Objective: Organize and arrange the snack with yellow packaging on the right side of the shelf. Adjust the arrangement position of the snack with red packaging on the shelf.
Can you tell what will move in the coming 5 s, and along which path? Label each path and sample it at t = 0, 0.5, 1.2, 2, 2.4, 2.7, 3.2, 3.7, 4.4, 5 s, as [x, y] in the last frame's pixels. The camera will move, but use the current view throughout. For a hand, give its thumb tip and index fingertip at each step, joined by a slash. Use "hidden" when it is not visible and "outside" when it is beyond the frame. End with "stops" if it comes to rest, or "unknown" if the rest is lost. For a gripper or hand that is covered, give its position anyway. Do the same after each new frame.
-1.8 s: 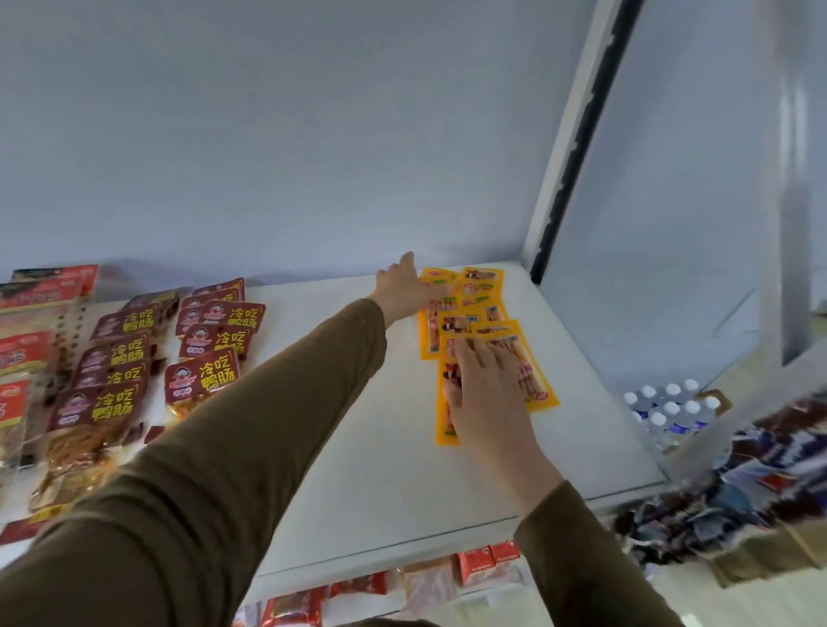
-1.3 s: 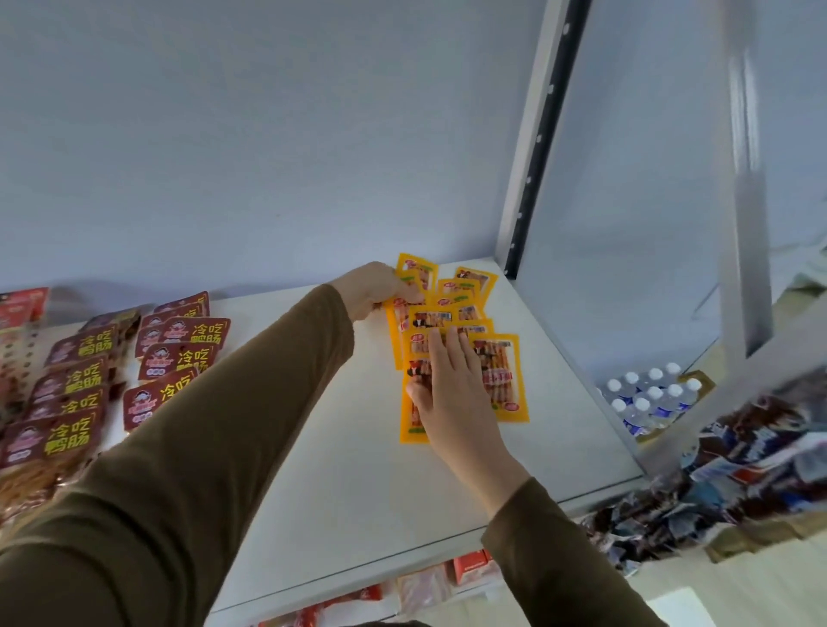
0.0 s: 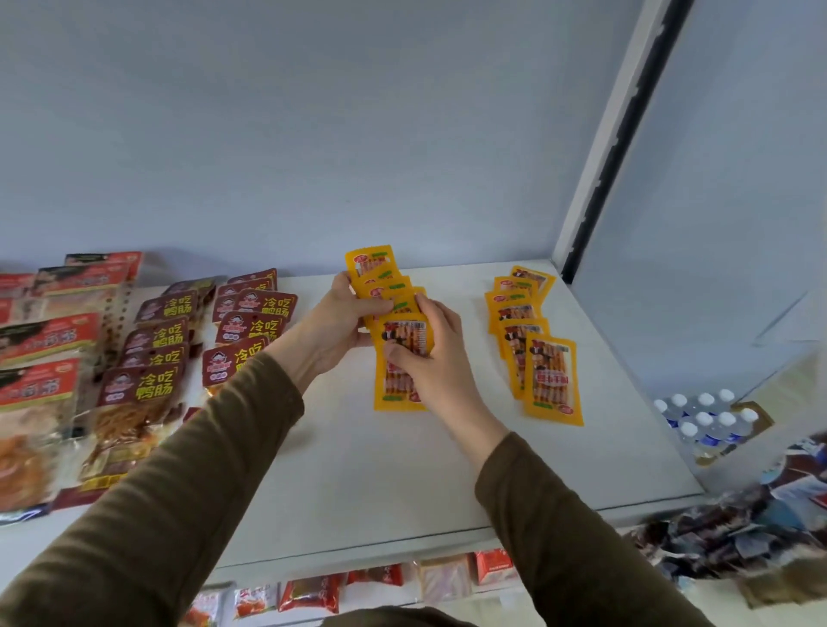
bunch of small yellow snack packets: [395, 328] [309, 351] [338, 305] stops
bunch of small yellow snack packets: [535, 344] [535, 344] [535, 344] [519, 329] [517, 321] [512, 323] [404, 327] [410, 347] [417, 348] [417, 348]
left hand: [392, 305]/[377, 283] [333, 321]/[296, 274] [481, 287]/[467, 264] [532, 292]/[520, 271] [506, 265]/[511, 272] [498, 320]/[498, 279] [401, 306]/[381, 254] [414, 320]/[403, 280] [234, 368]/[232, 324] outside
right hand: [387, 343]/[419, 291] [304, 371]/[340, 317] [543, 354]/[536, 325] [502, 365]/[529, 327] [503, 363]/[557, 316] [500, 359]/[555, 312] [388, 362]/[440, 304] [400, 392]/[416, 339] [273, 371]/[289, 333] outside

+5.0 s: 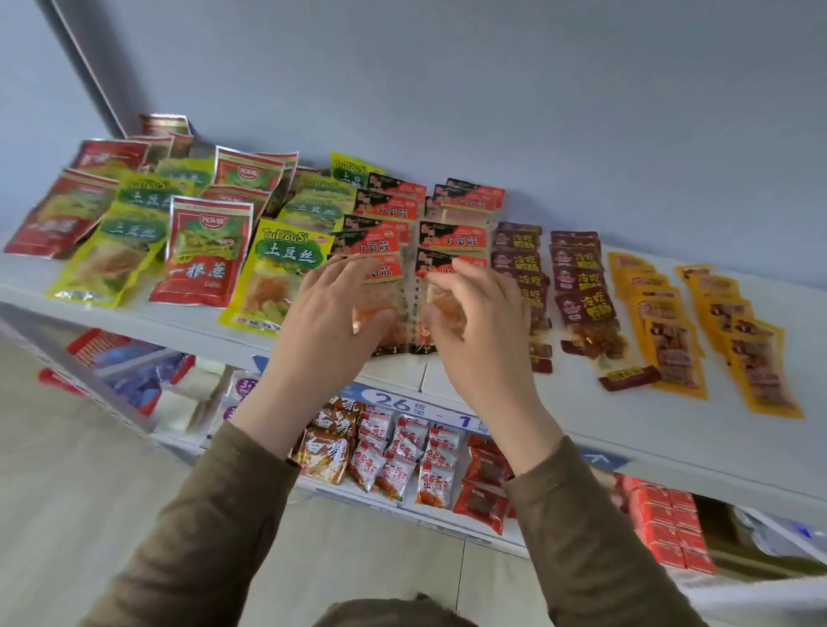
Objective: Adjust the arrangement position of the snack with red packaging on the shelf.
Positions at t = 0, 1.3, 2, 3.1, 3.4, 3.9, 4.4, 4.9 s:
red and green snack bag: [62, 213] [62, 213] [62, 213] [93, 237] [84, 243] stops
red and green snack bag: [109, 158] [109, 158] [109, 158] [111, 162] [132, 176] [147, 183] [143, 182] [139, 184]
stack of red and green snack bags: [160, 134] [160, 134] [160, 134] [160, 134] [160, 134] [139, 129] [120, 114] [90, 105]
left hand: [389, 308]/[377, 257] [34, 219]/[33, 182] [51, 170]/[55, 139] [86, 187]/[86, 154] [89, 183]/[83, 154] [123, 149]/[125, 148] [120, 141]/[118, 130] [95, 126]/[97, 121]
right hand: [429, 304]/[433, 276] [50, 219]/[74, 179] [74, 170]/[87, 133] [111, 168]/[117, 154] [133, 161]/[145, 153] [135, 149]/[146, 146] [136, 148]/[158, 147] [143, 154]/[143, 152]

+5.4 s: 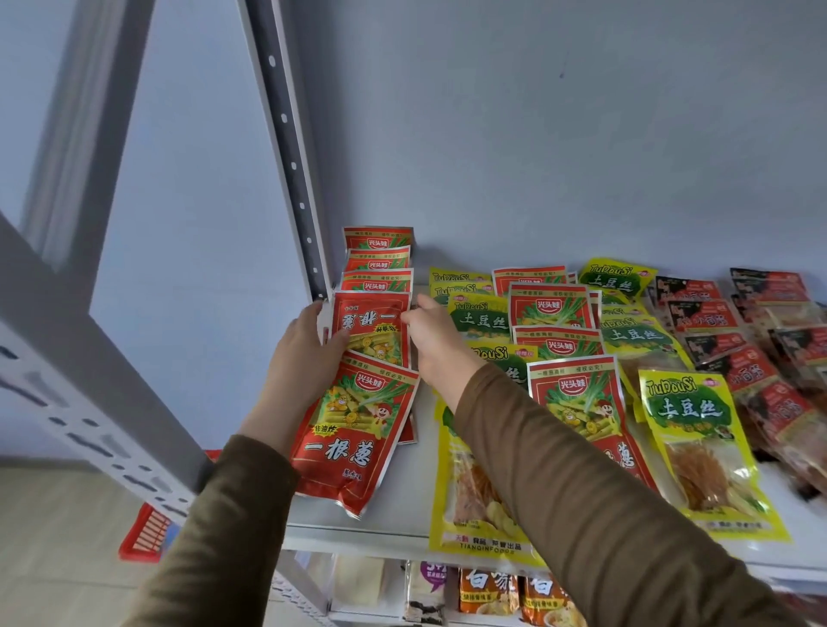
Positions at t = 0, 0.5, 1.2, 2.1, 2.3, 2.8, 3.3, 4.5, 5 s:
red and green snack bag: [354, 429] [357, 429] [365, 401] [367, 421] [363, 419] [388, 402] [392, 384] [405, 414] [401, 410]
red and green snack bag: [372, 326] [370, 327] [366, 309] [399, 336] [386, 330] [350, 334] [376, 298] [378, 338] [377, 333]
left hand: [351, 326]/[321, 301] [338, 363]/[324, 352] [328, 347]/[328, 350] [339, 347]/[348, 351] [334, 349]/[339, 354] [324, 344]/[303, 332] [337, 340]/[317, 313] [403, 399]/[383, 349] [396, 369]/[345, 310]
right hand: [405, 313]/[392, 308] [402, 336]/[403, 324] [411, 319]/[420, 300] [336, 320]/[318, 318] [350, 297]/[350, 303] [399, 350]/[400, 320] [391, 328]/[439, 251] [381, 356]/[402, 340] [396, 312]/[423, 275]

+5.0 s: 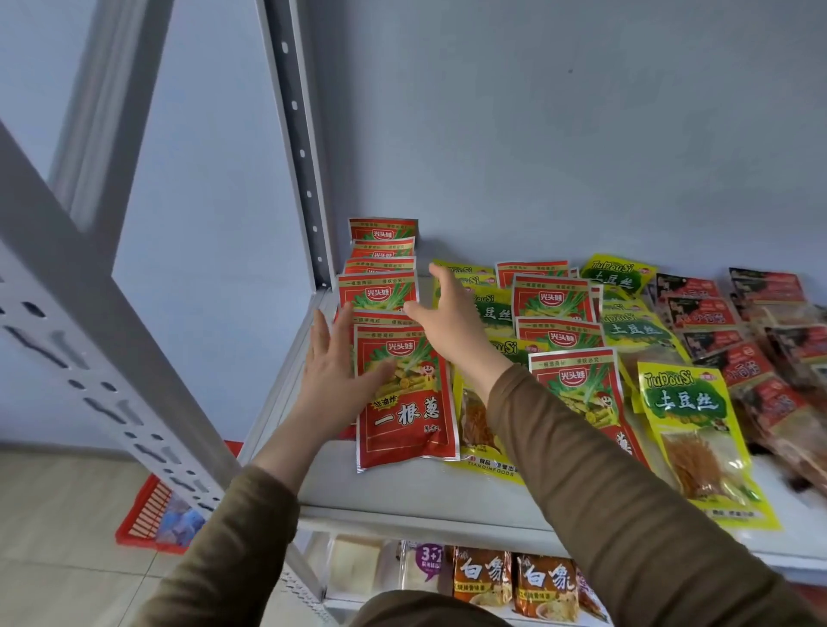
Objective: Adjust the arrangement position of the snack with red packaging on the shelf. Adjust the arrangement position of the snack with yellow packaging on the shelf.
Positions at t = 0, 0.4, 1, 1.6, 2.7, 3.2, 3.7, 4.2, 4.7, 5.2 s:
red and green snack bag: [404, 393] [382, 399] [369, 398] [379, 387] stops
yellow shredded potato snack bag: [481, 421] [481, 421] [481, 421] [481, 421] [520, 426] [517, 426] [514, 404] [493, 387] [489, 373] [541, 385]
stack of yellow shredded potato snack bags: [483, 295] [483, 295] [483, 295] [483, 295] [497, 290] [473, 291] [467, 283] [475, 283] [481, 271] [481, 271]
red and green snack bag: [587, 393] [587, 393] [587, 393] [587, 393] [587, 393] [587, 393] [587, 393] [587, 393] [587, 393] [708, 477]
left hand: [400, 354]/[351, 297] [383, 330]/[355, 298] [370, 307]/[323, 283] [394, 289]/[365, 248] [512, 357]/[491, 315] [513, 364]/[489, 318] [510, 344]/[473, 298] [492, 426]/[460, 397] [478, 426]/[459, 391] [647, 430]/[622, 374]
right hand: [401, 300]/[428, 265] [399, 307]/[409, 289] [408, 300]/[425, 291] [451, 273]/[461, 253] [497, 273]/[493, 278] [468, 273]/[485, 286] [480, 266]/[485, 276] [493, 313]/[490, 286] [489, 327]/[485, 305] [671, 294]/[646, 286]

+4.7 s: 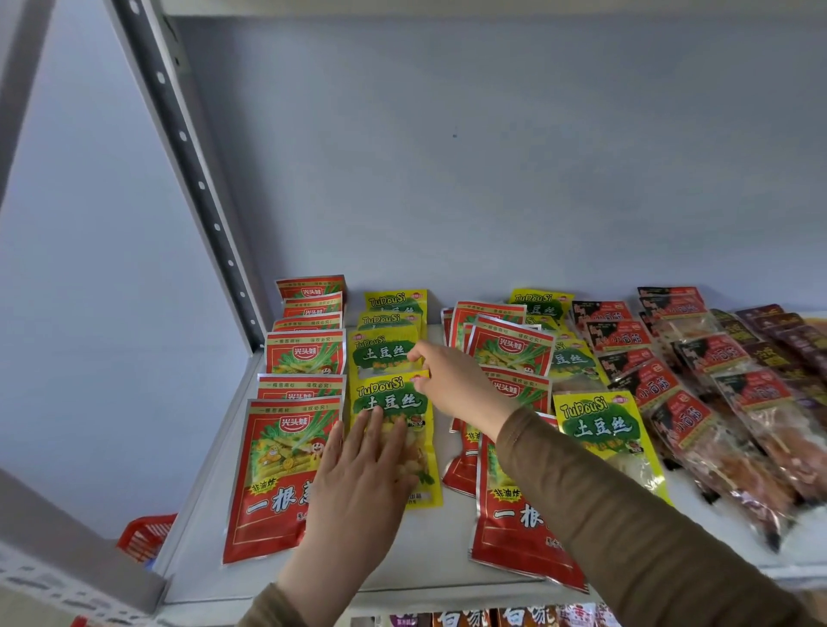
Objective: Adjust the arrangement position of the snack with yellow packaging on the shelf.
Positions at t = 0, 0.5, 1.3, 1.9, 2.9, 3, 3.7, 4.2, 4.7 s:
yellow shredded potato snack bag: [403, 432] [427, 449] stops
red and green snack bag: [519, 509] [553, 525] [543, 501] [525, 486] stops
red and green snack bag: [514, 389] [491, 388] [479, 384] stops
stack of red and green snack bags: [501, 337] [492, 336] [477, 332] [462, 332] [468, 325] [468, 320] [469, 313] stops
left hand: [407, 482]/[392, 445] [559, 466]/[538, 410] [548, 446]/[522, 385] [509, 394]/[459, 335] [474, 316]/[446, 321] [468, 313]/[461, 322] [457, 302]/[436, 293] [466, 319]/[455, 327] [453, 303]/[457, 303]
right hand: [414, 376]/[410, 354] [559, 335]/[546, 324] [527, 346]/[540, 323] [497, 337]/[506, 324] [483, 319]/[484, 319] [488, 311]/[486, 309] [496, 290]/[486, 298] [501, 284]/[487, 294] [498, 282]/[487, 293]

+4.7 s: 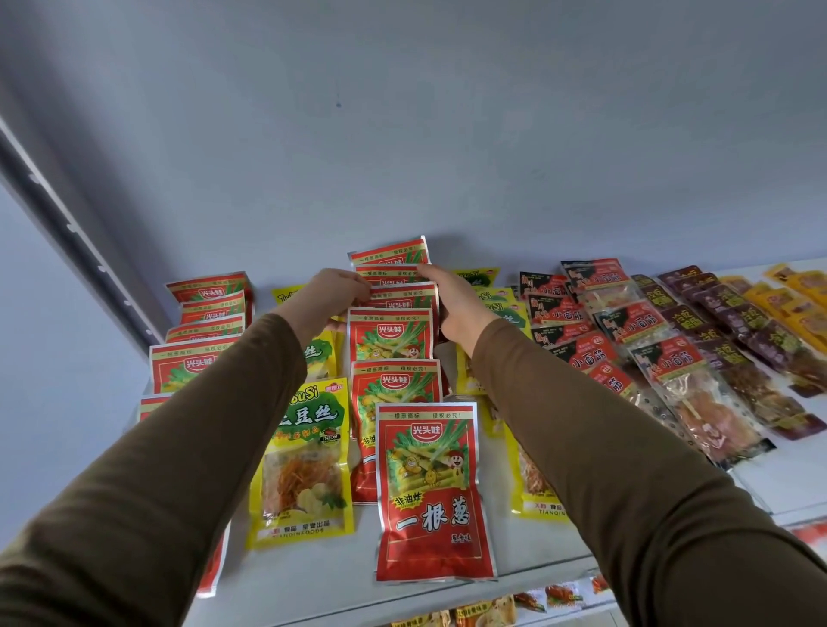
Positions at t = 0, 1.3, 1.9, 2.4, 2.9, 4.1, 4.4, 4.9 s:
red and green snack bag: [432, 489] [432, 489] [432, 489] [432, 489] [432, 489] [411, 457] [414, 459] [419, 472]
stack of red and green snack bags: [393, 295] [387, 306] [388, 314] [388, 319] [387, 306] stops
left hand: [366, 293]/[372, 293] [360, 283]/[341, 278] [371, 346]/[350, 326] [355, 350]/[348, 335] [399, 356]/[382, 342] [376, 397]/[364, 389] [383, 397]/[367, 385] [417, 380]/[405, 356]
right hand: [413, 267]/[404, 279] [414, 272]/[413, 274] [417, 370]/[430, 347] [416, 361]/[425, 360] [423, 340]/[431, 346] [422, 340]/[427, 339] [424, 339]/[428, 339] [453, 337]/[451, 341]

